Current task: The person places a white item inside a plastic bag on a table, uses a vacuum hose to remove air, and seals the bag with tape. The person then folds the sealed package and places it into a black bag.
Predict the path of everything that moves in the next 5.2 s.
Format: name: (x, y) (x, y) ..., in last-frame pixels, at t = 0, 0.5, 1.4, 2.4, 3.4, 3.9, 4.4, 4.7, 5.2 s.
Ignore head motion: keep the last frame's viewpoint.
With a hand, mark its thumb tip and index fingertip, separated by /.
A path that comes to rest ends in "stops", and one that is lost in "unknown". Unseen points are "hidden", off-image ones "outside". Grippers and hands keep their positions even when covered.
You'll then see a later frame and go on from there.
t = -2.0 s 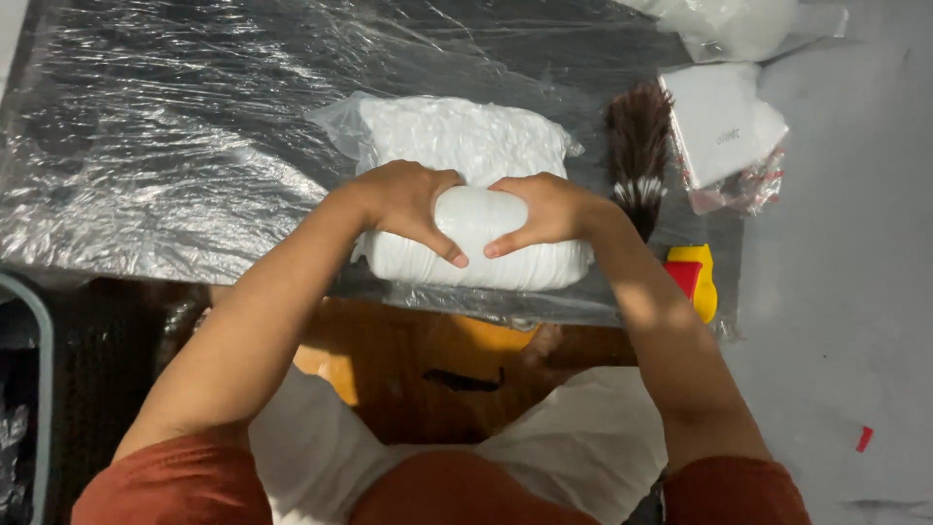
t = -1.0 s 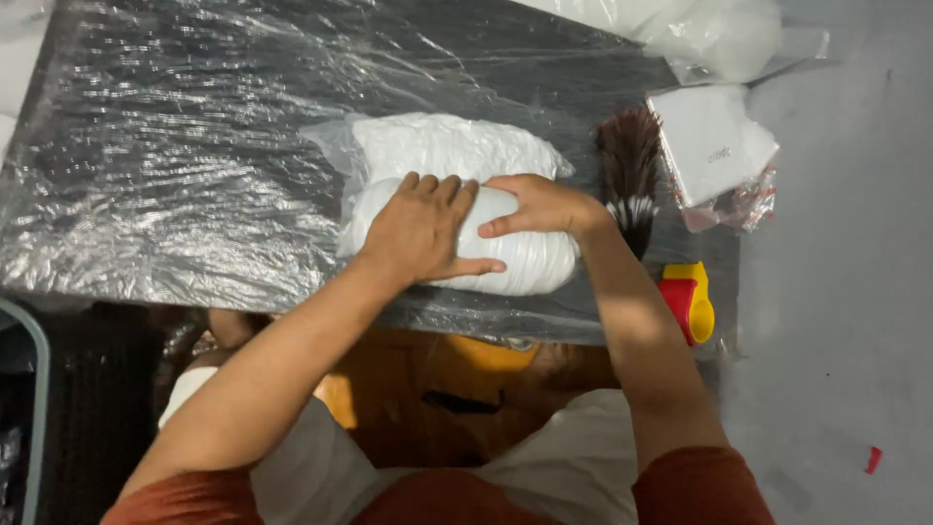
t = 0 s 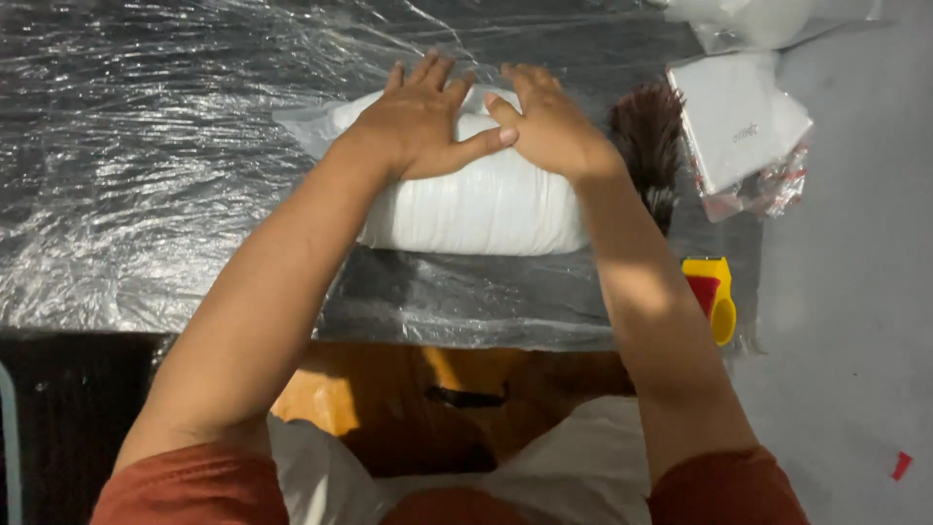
white pillow in clear plastic bag: (469, 175) (469, 146) (472, 150) (465, 232) (466, 250) (469, 261) (494, 235) (494, 244) (491, 254)
left hand: (513, 130)/(472, 69) (505, 46)/(451, 85) (491, 56)/(468, 93) (499, 320)/(462, 190) (486, 337)/(471, 209) (493, 367)/(472, 233) (503, 323)/(493, 213) (507, 342)/(517, 232) (507, 351)/(519, 256)
right hand: (490, 95)/(503, 75) (487, 62)/(500, 86) (481, 65)/(501, 96) (505, 205)/(506, 206) (475, 352)/(499, 219) (488, 340)/(500, 246) (516, 310)/(527, 233) (515, 317)/(526, 251) (510, 323)/(527, 269)

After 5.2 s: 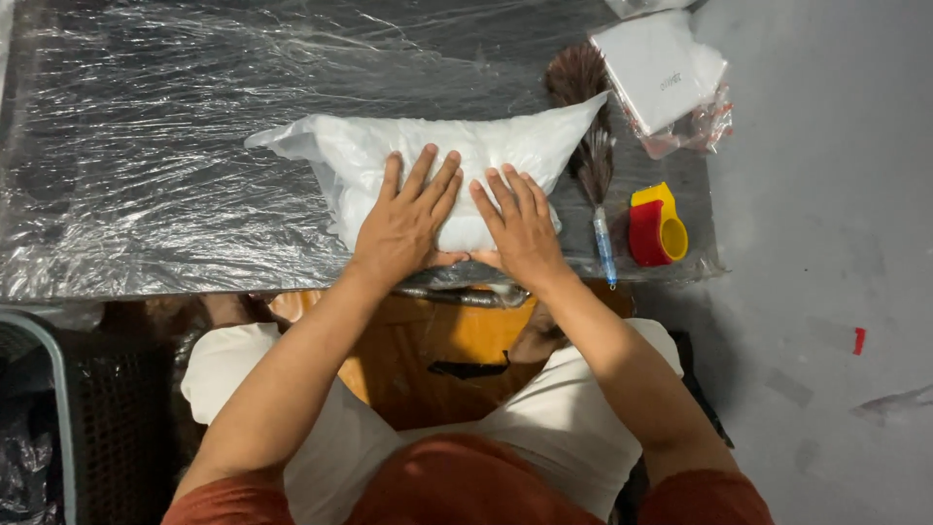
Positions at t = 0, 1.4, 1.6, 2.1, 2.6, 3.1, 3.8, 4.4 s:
white pillow in clear plastic bag: (442, 181) (445, 192) (446, 190) (434, 194) (428, 195) (424, 195) (419, 193) (430, 173)
red and yellow tape dispenser: (656, 226) (656, 220) (672, 216) (663, 194) (480, 154) (455, 175) (431, 192) (472, 336)
left hand: (468, 263)/(462, 175) (467, 261)/(470, 201) (465, 261)/(469, 201) (460, 266)/(467, 201) (458, 266)/(466, 201) (456, 268)/(454, 197) (457, 268)/(436, 183) (464, 244)/(429, 152)
right hand: (474, 250)/(471, 186) (643, 236)/(662, 241) (665, 220)/(678, 237) (732, 184)/(698, 201) (517, 113)/(509, 127) (462, 135)/(467, 156) (427, 174)/(437, 196) (492, 346)/(487, 345)

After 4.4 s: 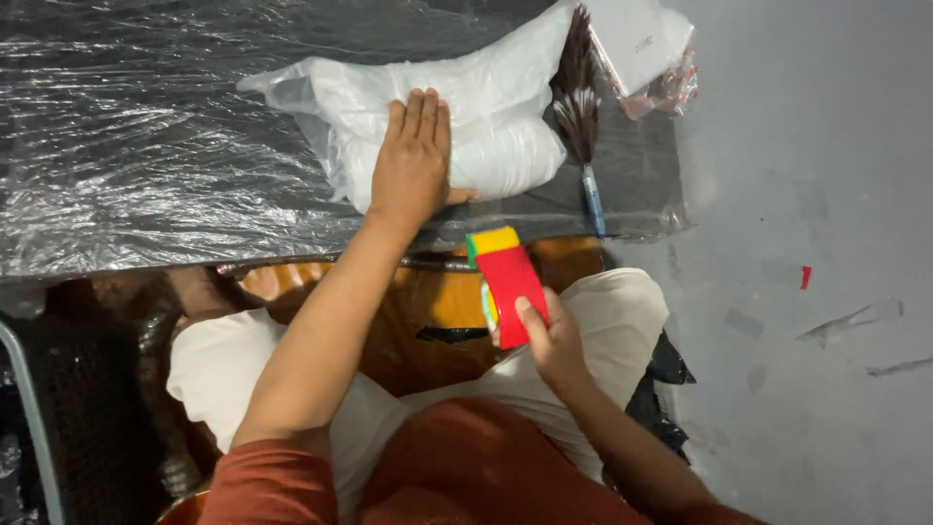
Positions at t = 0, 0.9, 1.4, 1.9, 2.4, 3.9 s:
white pillow in clear plastic bag: (442, 127) (452, 149) (455, 151) (456, 149) (451, 141) (443, 140)
red and yellow tape dispenser: (506, 286) (485, 282) (490, 278) (467, 330) (642, 174) (643, 174)
left hand: (474, 201)/(442, 104) (479, 229)/(461, 138) (483, 229)/(462, 148) (477, 224)/(458, 142) (477, 225)/(455, 135) (481, 217)/(456, 121)
right hand: (521, 296)/(510, 297) (495, 283)/(486, 286) (497, 265)/(485, 271) (472, 307)/(470, 318) (628, 187)/(643, 197) (457, 81)/(444, 76)

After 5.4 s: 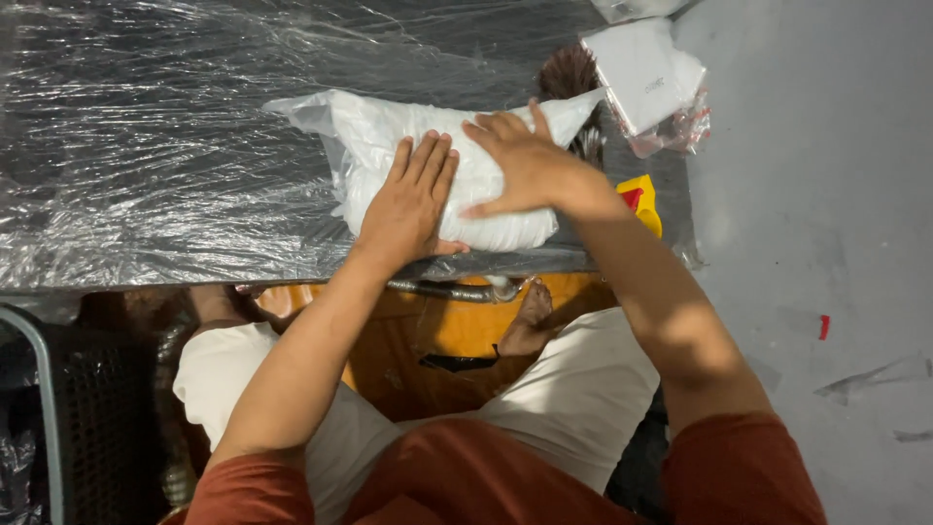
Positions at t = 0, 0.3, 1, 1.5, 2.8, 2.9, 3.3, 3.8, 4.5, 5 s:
white pillow in clear plastic bag: (449, 172) (449, 169) (456, 172) (455, 172) (456, 199) (459, 200) (460, 196) (470, 198) (505, 200) (484, 194)
black plastic bag: (695, 394) (695, 394) (695, 394) (695, 394) (695, 394) (695, 394) (695, 394) (695, 394) (695, 394) (717, 416)
left hand: (464, 253)/(453, 153) (464, 247)/(449, 145) (455, 244)/(460, 132) (454, 243)/(431, 140) (469, 251)/(429, 164) (469, 249)/(430, 163) (466, 254)/(428, 165) (463, 260)/(434, 157) (484, 262)/(447, 165) (462, 253)/(428, 166)
right hand: (462, 217)/(461, 122) (438, 150)/(443, 115) (459, 244)/(456, 122) (462, 236)/(461, 122) (474, 152)/(478, 147) (478, 152)/(486, 146) (491, 157)/(495, 142) (602, 193)/(593, 171) (656, 391)/(656, 409) (668, 392)/(677, 392)

